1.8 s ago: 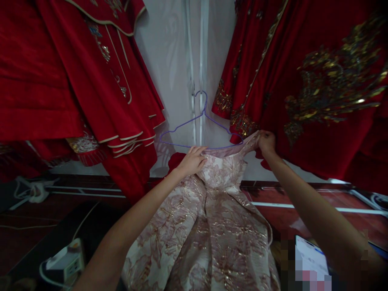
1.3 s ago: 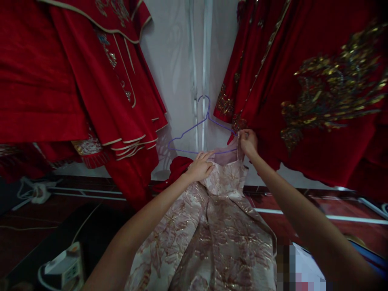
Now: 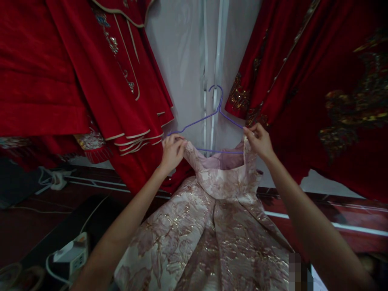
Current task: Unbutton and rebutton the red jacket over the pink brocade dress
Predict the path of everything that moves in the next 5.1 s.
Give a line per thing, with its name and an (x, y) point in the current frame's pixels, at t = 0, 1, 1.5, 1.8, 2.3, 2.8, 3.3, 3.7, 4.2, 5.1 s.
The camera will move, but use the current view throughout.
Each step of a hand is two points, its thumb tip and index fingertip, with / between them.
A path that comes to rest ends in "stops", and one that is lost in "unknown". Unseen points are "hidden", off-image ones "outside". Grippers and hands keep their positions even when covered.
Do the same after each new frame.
pink brocade dress: (215, 217) (214, 215) (214, 216) (213, 220) (212, 221) (213, 225) (213, 219) (213, 220) (215, 217) (215, 218)
red jacket with jeweled buttons: (182, 172) (182, 172) (182, 172) (182, 172) (182, 172) (182, 172) (182, 172) (182, 172) (175, 174) (197, 161)
purple wire hanger: (215, 126) (218, 124) (218, 124) (218, 125) (219, 123) (219, 127) (219, 124) (219, 126) (221, 126) (224, 125)
left hand: (186, 143)/(188, 144) (165, 145)/(170, 146) (173, 138)/(177, 141) (163, 148)/(166, 148) (169, 140)/(172, 145) (173, 132)/(176, 135) (181, 138)/(180, 137) (178, 132)/(182, 133) (175, 155)/(174, 159) (202, 118)/(200, 124)
right hand: (246, 128)/(251, 133) (255, 123)/(261, 127) (257, 123)/(262, 126) (257, 124)/(262, 127) (259, 124)/(263, 127) (257, 124)/(261, 128) (257, 124)/(261, 129) (254, 126)/(258, 131) (255, 125)/(259, 130) (250, 122)/(262, 136)

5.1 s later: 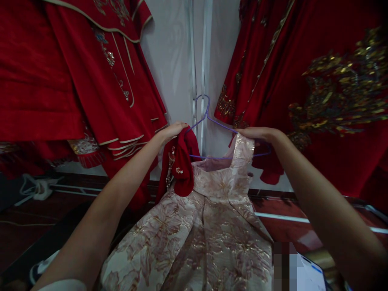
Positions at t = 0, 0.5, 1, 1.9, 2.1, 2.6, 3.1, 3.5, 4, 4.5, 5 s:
pink brocade dress: (203, 217) (202, 231) stops
red jacket with jeweled buttons: (182, 162) (188, 157) (190, 156) (198, 150) (203, 144) (202, 152) (200, 153) (202, 151) (201, 150) (203, 174) (203, 174)
purple wire hanger: (207, 132) (205, 133) (204, 134) (208, 132) (209, 128) (212, 130) (209, 132) (206, 132) (199, 119) stops
left hand: (191, 125)/(190, 130) (198, 119)/(202, 125) (193, 119)/(194, 123) (193, 122)/(194, 123) (197, 124)/(196, 124) (198, 125)/(197, 125) (193, 129)/(191, 129) (188, 133)/(186, 133) (187, 148)/(188, 147) (198, 162)/(192, 156) (204, 159)/(202, 151)

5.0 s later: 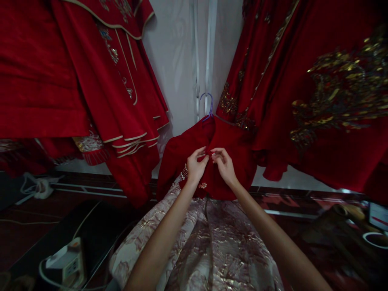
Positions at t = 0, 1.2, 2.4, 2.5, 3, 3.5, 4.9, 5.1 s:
red jacket with jeweled buttons: (210, 170) (211, 168) (204, 154) (203, 154) (210, 157) (211, 157) (209, 158) (208, 158)
left hand: (209, 156)/(207, 148) (213, 158)/(213, 155) (219, 164)/(222, 159) (219, 164)/(221, 160) (210, 164)/(212, 157) (214, 163)/(215, 156) (193, 171)/(188, 165) (193, 170)/(189, 164)
right hand: (214, 157)/(213, 152) (217, 157)/(214, 150) (219, 156)/(221, 154) (219, 155)/(222, 154) (216, 159)/(219, 156) (225, 164)/(221, 159) (197, 166)/(196, 164) (195, 165)/(193, 163)

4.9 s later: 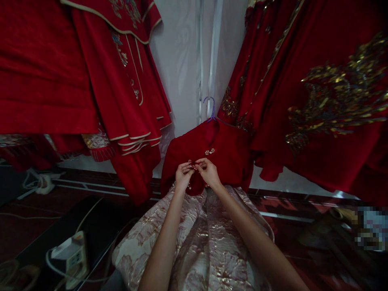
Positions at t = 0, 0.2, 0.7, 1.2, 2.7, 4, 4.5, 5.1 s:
left hand: (194, 170)/(189, 164) (194, 169)/(190, 163) (192, 167)/(192, 164) (191, 173)/(190, 170) (195, 187)/(194, 183) (193, 189)/(194, 187) stops
right hand: (198, 165)/(197, 163) (196, 165)/(195, 162) (197, 165)/(194, 164) (207, 167)/(203, 166) (203, 186)/(204, 181) (199, 186)/(196, 184) (202, 192)/(201, 186) (203, 191)/(201, 188)

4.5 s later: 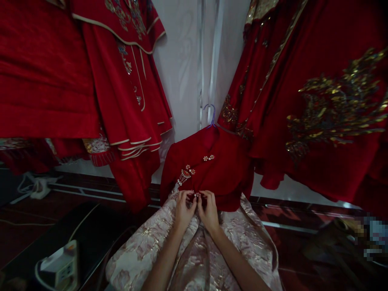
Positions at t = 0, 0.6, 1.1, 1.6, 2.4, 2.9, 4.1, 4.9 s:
red jacket with jeweled buttons: (207, 168) (209, 168) (209, 169) (208, 169) (209, 169) (210, 169) (210, 168) (209, 143)
left hand: (194, 198)/(194, 194) (195, 198)/(195, 196) (195, 197)/(195, 196) (195, 199)/(195, 197) (196, 199)/(196, 198) (193, 169)/(194, 170) (210, 157)/(212, 156) (185, 141)/(182, 145)
right hand: (202, 199)/(201, 193) (202, 199)/(201, 195) (203, 199)/(202, 196) (201, 200)/(201, 197) (202, 201)/(202, 198) (209, 202)/(209, 198) (215, 162)/(216, 158) (242, 140)/(242, 140)

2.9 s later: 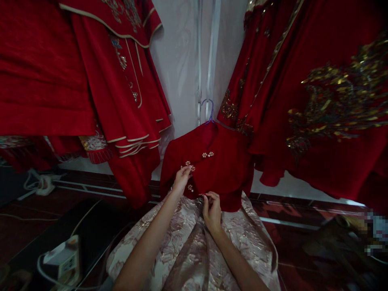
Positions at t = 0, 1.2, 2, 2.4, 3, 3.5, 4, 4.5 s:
pink brocade dress: (198, 233) (198, 233) (198, 233) (203, 216) (204, 220) (204, 219) (204, 222) (203, 222)
red jacket with jeweled buttons: (207, 166) (207, 165) (207, 139) (205, 148) (200, 166) (194, 164) (209, 169) (176, 180)
left hand: (191, 166)/(192, 167) (208, 154)/(211, 152) (182, 138)/(179, 141) (168, 144)/(168, 143) (178, 171)/(177, 161) (169, 164)/(169, 166) (174, 171)/(174, 168) (178, 177)/(173, 178)
right hand: (206, 198)/(207, 195) (212, 159)/(213, 155) (241, 136)/(241, 136) (238, 133)/(242, 141) (244, 145)/(242, 148) (251, 144)/(250, 143) (247, 178)/(244, 178) (251, 161)/(250, 161)

